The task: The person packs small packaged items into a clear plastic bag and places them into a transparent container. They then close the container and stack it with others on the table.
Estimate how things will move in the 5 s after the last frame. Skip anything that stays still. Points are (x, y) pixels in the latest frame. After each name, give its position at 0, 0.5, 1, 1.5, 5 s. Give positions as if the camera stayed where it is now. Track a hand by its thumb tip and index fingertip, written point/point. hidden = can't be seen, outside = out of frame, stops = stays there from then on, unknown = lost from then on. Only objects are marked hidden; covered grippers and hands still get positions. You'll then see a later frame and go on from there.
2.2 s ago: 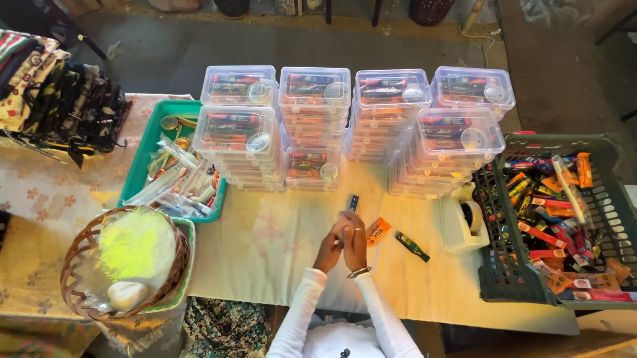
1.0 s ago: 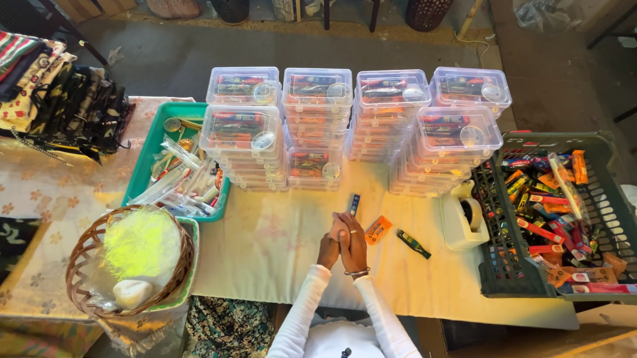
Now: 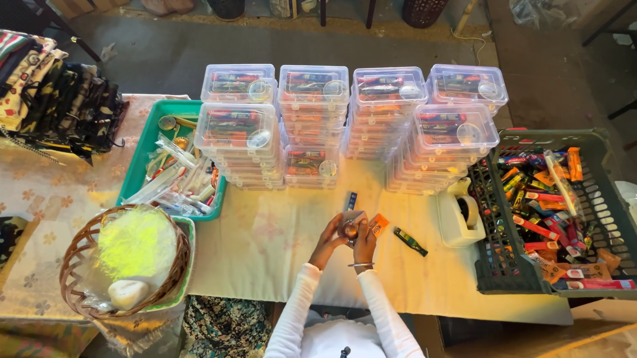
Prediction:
small round metal tin: (350, 230) (339, 237) hidden hidden (373, 219)
brown sandpaper piece: (353, 218) (359, 225) (355, 217) (346, 233) (430, 221)
left hand: (347, 238)/(341, 213) (335, 228)/(341, 226) (345, 227)/(352, 223) (333, 226)/(351, 227) (127, 220)/(125, 219)
right hand: (365, 221)/(356, 224) (356, 225)/(360, 217) (356, 218)/(356, 209) (346, 239)/(351, 222) unknown

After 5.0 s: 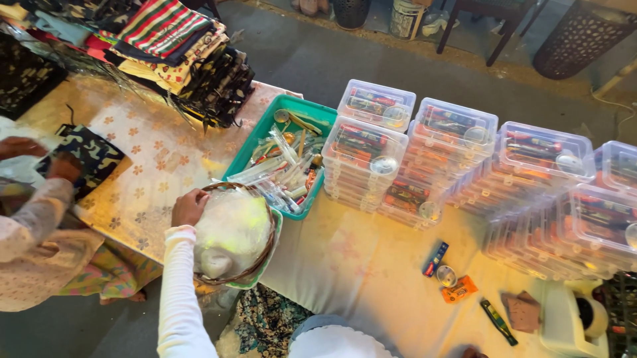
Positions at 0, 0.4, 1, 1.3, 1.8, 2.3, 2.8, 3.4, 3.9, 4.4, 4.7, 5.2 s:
clear plastic bag: hidden hidden hidden hidden hidden (217, 245) (197, 217) (409, 274) (407, 270) (403, 270) (396, 254) (400, 260)
white rolled bundle: (214, 263) (214, 263) (214, 263) (203, 275) (206, 240) (226, 238) (230, 248) stops
left hand: (209, 195)/(207, 193) (207, 194)/(204, 194) (236, 219)/(221, 209) (237, 223)/(219, 202) (235, 229)/(224, 208) (211, 217)/(212, 217) (208, 192)/(211, 190) (398, 261)/(400, 267) (400, 260)/(403, 263) (379, 254)/(383, 252) (382, 255)/(385, 250) (377, 250)/(381, 245)

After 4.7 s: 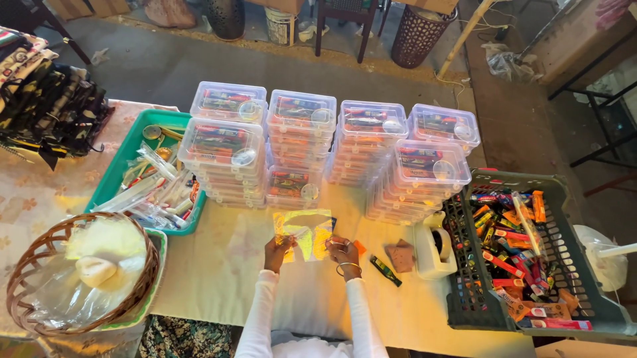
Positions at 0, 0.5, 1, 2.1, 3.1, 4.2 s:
clear plastic bag: (304, 235) (307, 239) (306, 241) (301, 248) (327, 250) (257, 245)
left hand: (291, 239)/(293, 234) (286, 236)/(289, 231) (280, 239)/(286, 236) (286, 237)/(291, 237) (310, 238)/(316, 234) (241, 237)/(244, 226)
right hand: (329, 241)/(334, 239) (331, 244)/(332, 241) (318, 250)/(321, 248) (313, 249)/(305, 238) (337, 244)/(326, 232) (323, 243)/(341, 241)

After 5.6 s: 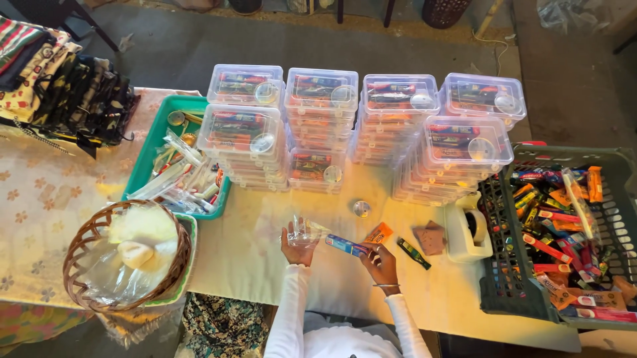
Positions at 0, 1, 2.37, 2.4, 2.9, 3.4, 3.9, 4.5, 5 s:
blue and red toothpaste packet: (347, 246) (340, 236) (336, 242) (336, 242) (341, 244) (337, 243) (336, 244) (314, 234) (299, 223)
clear plastic bag: (309, 235) (325, 240) (331, 248) (331, 248) (337, 252) (337, 253) (339, 256) (323, 249) (301, 233)
left hand: (282, 228)/(290, 221) (323, 251)/(324, 229) (314, 238)/(314, 228) (315, 238)/(314, 228) (318, 235)/(320, 236) (324, 244)/(324, 242) (329, 248)/(325, 243) (314, 238)/(306, 237) (293, 232)/(293, 232)
right hand: (361, 254)/(362, 245) (343, 244)/(350, 234) (348, 254)/(353, 243) (349, 253)/(354, 242) (350, 251)/(365, 244) (350, 251)/(360, 236) (350, 253)/(360, 245) (360, 253)/(371, 232) (407, 262)/(415, 249)

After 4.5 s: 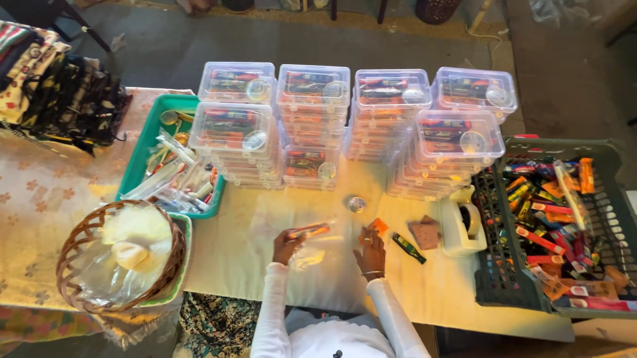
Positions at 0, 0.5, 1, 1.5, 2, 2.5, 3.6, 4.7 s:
blue and red toothpaste packet: (308, 231) (293, 220) (307, 221) (313, 225) (317, 229) (319, 229) (290, 226) (317, 219)
black and green tube: (408, 248) (404, 248) (375, 222) (355, 231) (328, 239) (330, 240) (294, 235) (319, 230)
orange sachet: (376, 229) (376, 229) (376, 229) (376, 229) (376, 229) (376, 229) (355, 241) (371, 232)
clear plastic bag: (317, 246) (295, 230) (315, 234) (322, 235) (323, 241) (322, 245) (302, 238) (325, 237)
left hand: (307, 235)/(300, 234) (286, 229)/(287, 229) (298, 226)/(300, 223) (304, 229)/(304, 227) (309, 232)/(310, 231) (311, 236)/(311, 231) (288, 238)/(287, 234) (315, 236)/(312, 226)
right hand: (354, 249)/(364, 228) (400, 257)/(409, 244) (375, 223)/(381, 215) (365, 226)/(364, 224) (350, 236)/(350, 232) (351, 237)/(347, 233) (354, 246)/(357, 240) (378, 226)/(380, 221)

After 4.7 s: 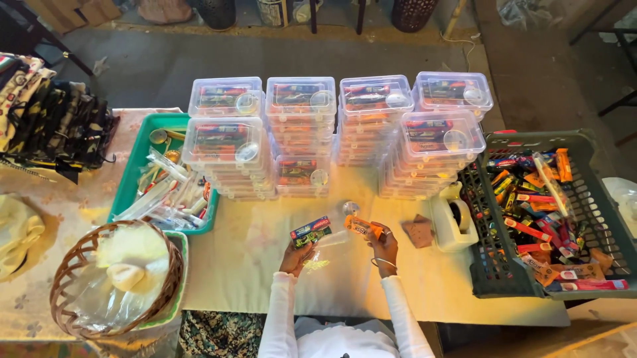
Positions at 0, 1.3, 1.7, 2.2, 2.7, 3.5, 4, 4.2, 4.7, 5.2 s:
blue and red toothpaste packet: (310, 227) (321, 232) (323, 231) (328, 231) (332, 233) (340, 238) (356, 243) (355, 246) (346, 244) (345, 242)
black and green tube: (313, 237) (321, 242) (322, 240) (326, 240) (329, 241) (336, 246) (347, 243) (346, 245) (336, 246) (335, 243)
orange sachet: (363, 228) (335, 253) (332, 253) (323, 252) (326, 255) (330, 258) (330, 242) (330, 246) (324, 248) (323, 244)
clear plastic bag: (320, 244) (323, 249) (323, 245) (325, 246) (328, 247) (336, 251) (339, 244) (338, 246) (333, 247) (332, 244)
left hand: (309, 243)/(305, 234) (316, 250)/(315, 241) (318, 251)/(316, 242) (320, 252)/(319, 242) (320, 251)/(321, 243) (321, 257)/(327, 250) (311, 249)/(313, 244) (322, 250)/(315, 228) (322, 244)/(325, 240) (318, 240)/(321, 237)
right hand: (370, 228)/(372, 223) (351, 247)/(352, 243) (342, 251)/(344, 248) (337, 255)/(336, 252) (338, 257)/(339, 259) (345, 248)/(352, 214) (341, 249)/(346, 239) (340, 250)/(345, 239) (343, 249)/(346, 234) (349, 240)/(347, 237)

